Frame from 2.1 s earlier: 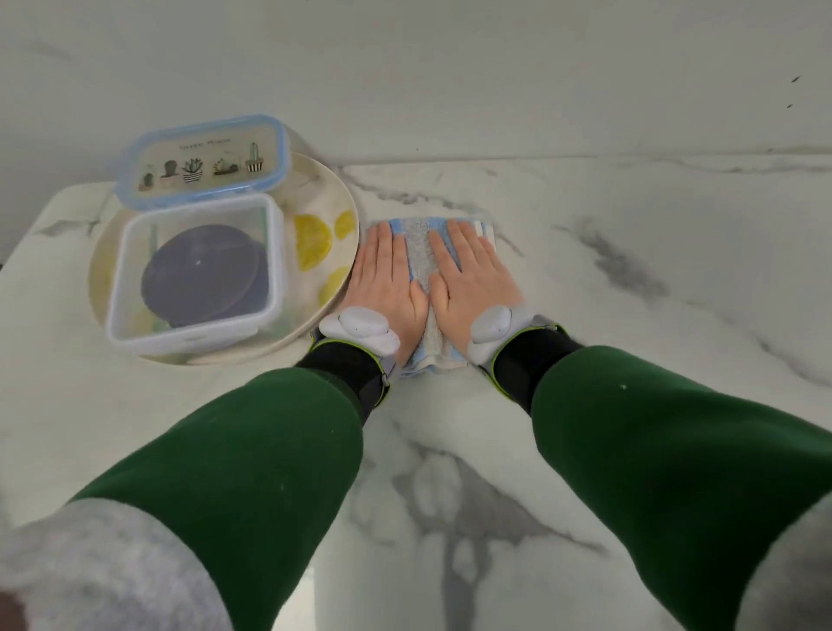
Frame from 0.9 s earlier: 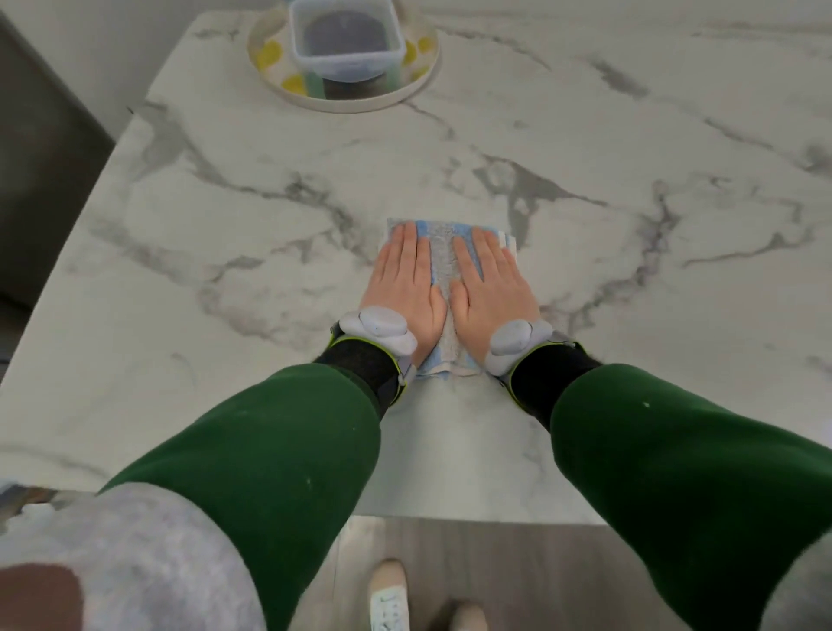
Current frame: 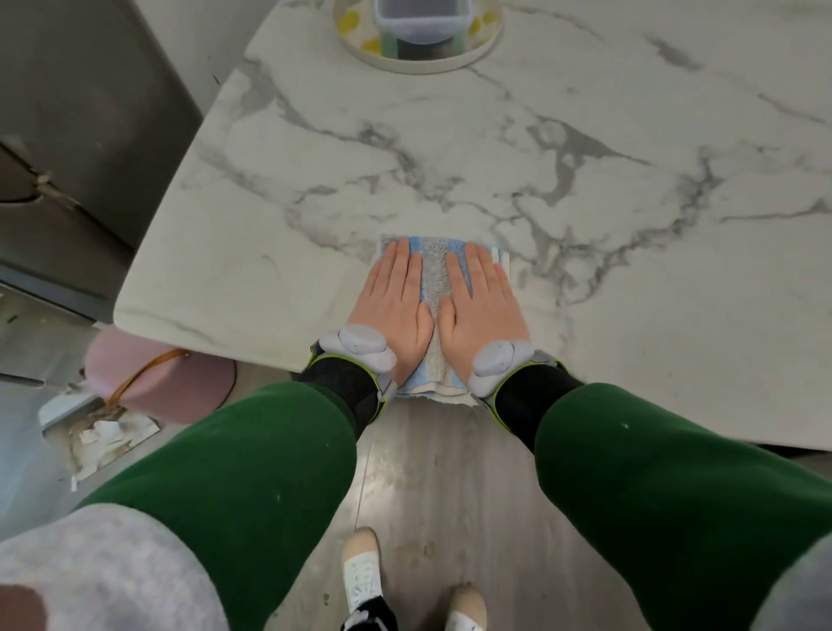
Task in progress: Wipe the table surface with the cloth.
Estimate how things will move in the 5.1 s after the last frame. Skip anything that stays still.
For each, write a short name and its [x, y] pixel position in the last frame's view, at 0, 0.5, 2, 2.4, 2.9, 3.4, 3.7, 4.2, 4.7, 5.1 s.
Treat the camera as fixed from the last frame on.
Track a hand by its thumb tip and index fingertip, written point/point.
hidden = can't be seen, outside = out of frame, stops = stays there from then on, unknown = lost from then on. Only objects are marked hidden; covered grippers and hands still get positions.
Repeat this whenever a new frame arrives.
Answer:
blue and gray striped cloth: [438, 315] [411, 229] [426, 130] stops
round lemon-print tray with food containers: [419, 21] [419, 21] [419, 21] [417, 28] [418, 39] [459, 29] [519, 41] [596, 64] [631, 85] [649, 74]
left hand: [420, 296]/[409, 246] [393, 209]/[386, 167] [355, 43]/[343, 33] [334, 34]/[330, 34] [338, 33]/[334, 35] [378, 9]/[368, 12] [431, 19]/[426, 19] [505, 39]/[502, 38] [546, 52]/[547, 49] [542, 33]/[538, 29]
right hand: [447, 294]/[456, 249] [415, 208]/[429, 172] [489, 42]/[502, 37] [493, 44]/[505, 48] [495, 42]/[501, 29] [542, 36]/[551, 19] [608, 44]/[618, 26] [691, 62]/[699, 48] [718, 85]/[743, 58] [757, 24]/[759, 25]

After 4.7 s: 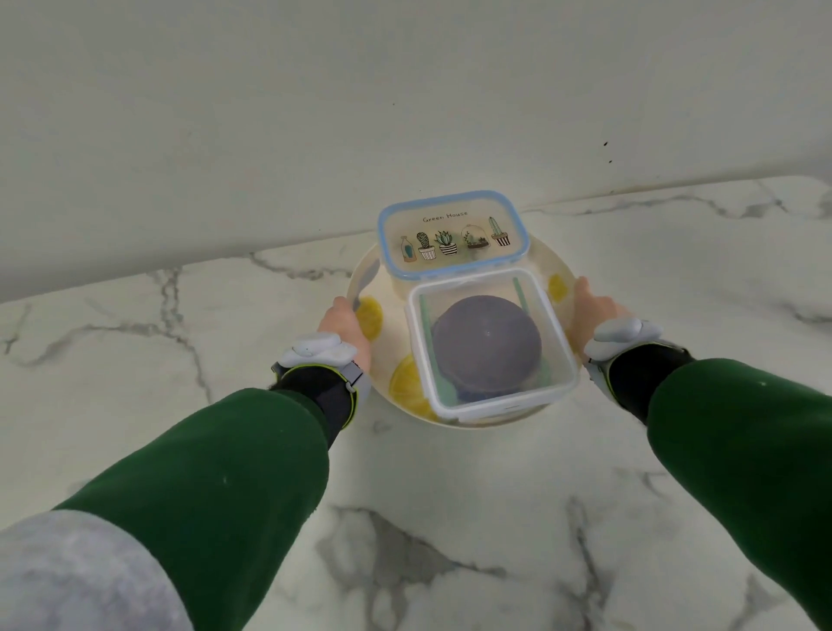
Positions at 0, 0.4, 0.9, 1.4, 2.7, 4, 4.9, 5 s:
blue and gray striped cloth: [160, 577] [160, 577] [160, 577] [147, 572] [216, 322] [83, 353] outside outside
round lemon-print tray with food containers: [465, 328] [467, 306] stops
left hand: [346, 324]/[345, 322] [324, 326]/[323, 306] [191, 408]/[214, 380] [101, 553]/[107, 498] [191, 312]/[179, 272] [51, 344]/[41, 305] outside outside
right hand: [565, 322]/[583, 278] [582, 283]/[585, 271] [347, 349]/[351, 333] [135, 560]/[146, 511] [219, 311]/[229, 274] [83, 340]/[94, 300] outside/[13, 556] outside

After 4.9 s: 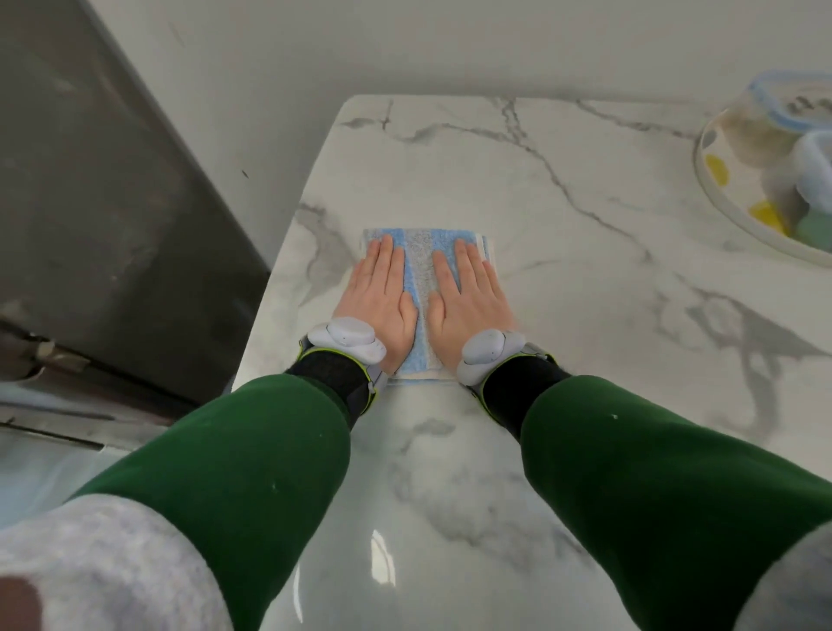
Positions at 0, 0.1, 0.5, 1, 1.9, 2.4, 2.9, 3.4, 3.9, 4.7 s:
blue and gray striped cloth: [421, 302] [418, 326] [405, 417] [366, 565] [270, 506] [308, 366] [344, 253] [373, 174] [387, 134] [390, 158]
left hand: [402, 291]/[391, 243] [399, 315]/[388, 267] [378, 415]/[367, 353] [330, 578]/[317, 498] [231, 505]/[221, 433] [279, 356]/[272, 301] [322, 235]/[312, 192] [353, 155]/[346, 120] [369, 113]/[364, 80] [372, 134]/[368, 100]
right hand: [435, 291]/[443, 250] [433, 317]/[442, 273] [418, 415]/[431, 360] [376, 582]/[391, 503] [264, 512]/[292, 441] [310, 359]/[329, 307] [349, 235]/[362, 198] [377, 156]/[388, 126] [391, 113]/[401, 87] [394, 136]/[407, 108]

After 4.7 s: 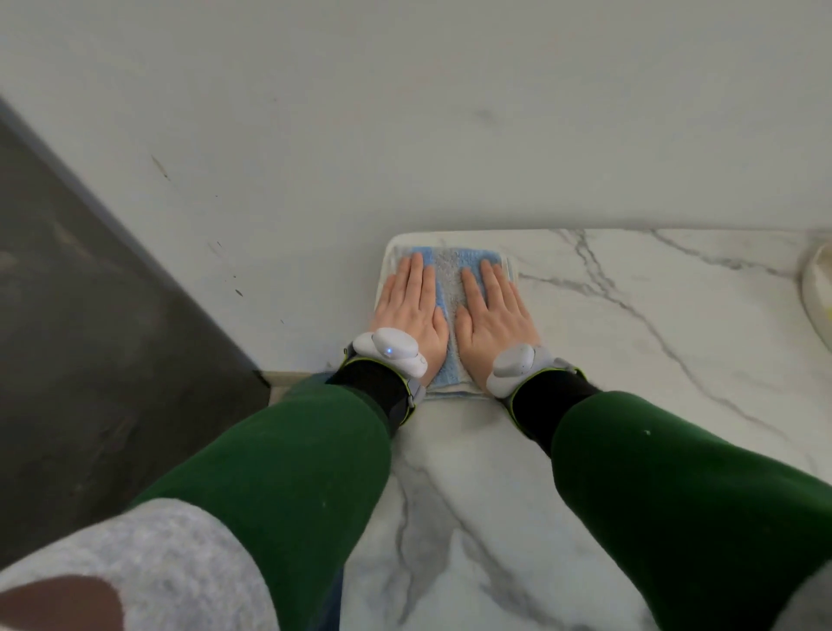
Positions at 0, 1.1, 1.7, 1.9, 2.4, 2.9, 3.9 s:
blue and gray striped cloth: [450, 319] outside outside outside outside outside outside
left hand: [433, 301]/[422, 256] outside/[481, 548] outside outside outside outside outside/[534, 620]
right hand: [462, 304]/[471, 263] outside/[543, 576] outside outside outside outside outside

